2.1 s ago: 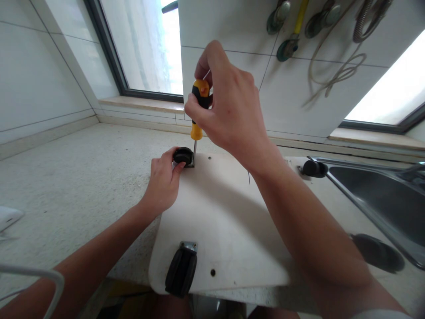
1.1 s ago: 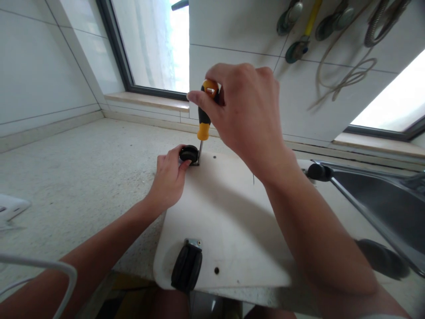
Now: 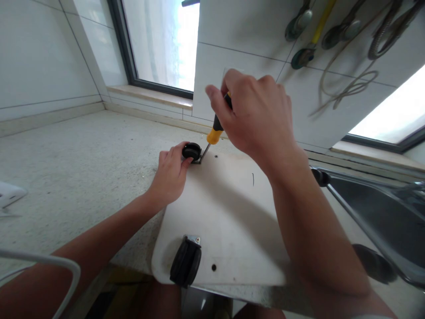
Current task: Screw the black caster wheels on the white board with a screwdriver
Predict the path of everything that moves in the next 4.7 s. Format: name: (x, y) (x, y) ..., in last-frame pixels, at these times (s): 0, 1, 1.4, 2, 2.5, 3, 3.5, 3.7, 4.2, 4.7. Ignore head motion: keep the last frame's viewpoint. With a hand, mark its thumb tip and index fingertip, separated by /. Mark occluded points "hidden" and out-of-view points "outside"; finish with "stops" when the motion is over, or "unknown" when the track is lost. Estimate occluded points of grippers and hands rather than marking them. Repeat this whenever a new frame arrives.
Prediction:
yellow and black screwdriver: (218, 125) (217, 123) (218, 121) (212, 122) (209, 127) (214, 124) (216, 122) (207, 120) (214, 121) (217, 119)
right hand: (213, 89)/(223, 101) (218, 95)/(220, 103) (221, 95)/(206, 76) (206, 94)/(209, 103) (202, 99)/(209, 95) (206, 93)/(220, 104) (207, 96)/(219, 89) (210, 100)/(208, 93) (207, 93)/(225, 104) (209, 92)/(223, 94)

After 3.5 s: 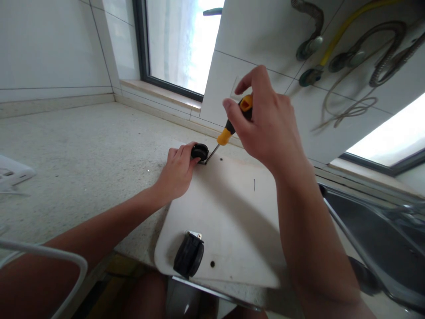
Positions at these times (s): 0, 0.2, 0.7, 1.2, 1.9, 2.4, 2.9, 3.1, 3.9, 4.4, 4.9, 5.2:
yellow and black screwdriver: (230, 128) (222, 126) (228, 127) (230, 125) (259, 112) (251, 99) (258, 98) (261, 96) (253, 113) (212, 128) (208, 129) (209, 131)
black caster wheel: (200, 152) (200, 152) (200, 152) (200, 152) (200, 153) (202, 155) (202, 155) (202, 155) (210, 156) (207, 156) stops
left hand: (194, 157)/(198, 145) (195, 157)/(199, 146) (194, 157)/(198, 146) (194, 157)/(198, 146) (192, 148)/(195, 139) (176, 125)/(171, 154) (151, 155)/(146, 157) (148, 149)/(143, 151) (201, 165)/(205, 150) (202, 166)/(203, 153) (202, 165)/(201, 155) (203, 162)/(199, 152)
right hand: (225, 104)/(236, 99) (228, 108)/(227, 101) (226, 101)/(241, 113) (227, 101)/(238, 103) (266, 74)/(281, 84) (274, 46)/(281, 78) (281, 46)/(293, 74) (284, 42)/(295, 74) (257, 64)/(278, 85) (196, 113)/(214, 113) (193, 119)/(208, 116) (196, 121)/(208, 120)

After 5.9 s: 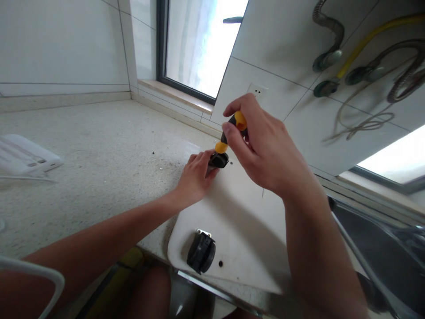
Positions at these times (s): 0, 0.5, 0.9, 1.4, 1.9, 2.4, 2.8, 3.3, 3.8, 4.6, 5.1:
yellow and black screwdriver: (226, 137) (235, 136) (239, 139) (243, 138) (232, 140) (232, 140) (232, 138) (232, 136) (232, 136) (232, 137) (232, 141)
left hand: (214, 168)/(217, 156) (212, 167)/(211, 156) (211, 169)/(210, 159) (207, 171)/(217, 149) (201, 174)/(217, 147) stops
right hand: (226, 126)/(228, 125) (232, 111)/(244, 122) (236, 111)/(248, 124) (243, 112)/(258, 125) (229, 114)/(240, 128) (229, 114)/(241, 129) (232, 117)/(240, 125) (232, 118)/(234, 118) (234, 116)/(235, 120) (235, 115)/(230, 121) (231, 114)/(236, 124)

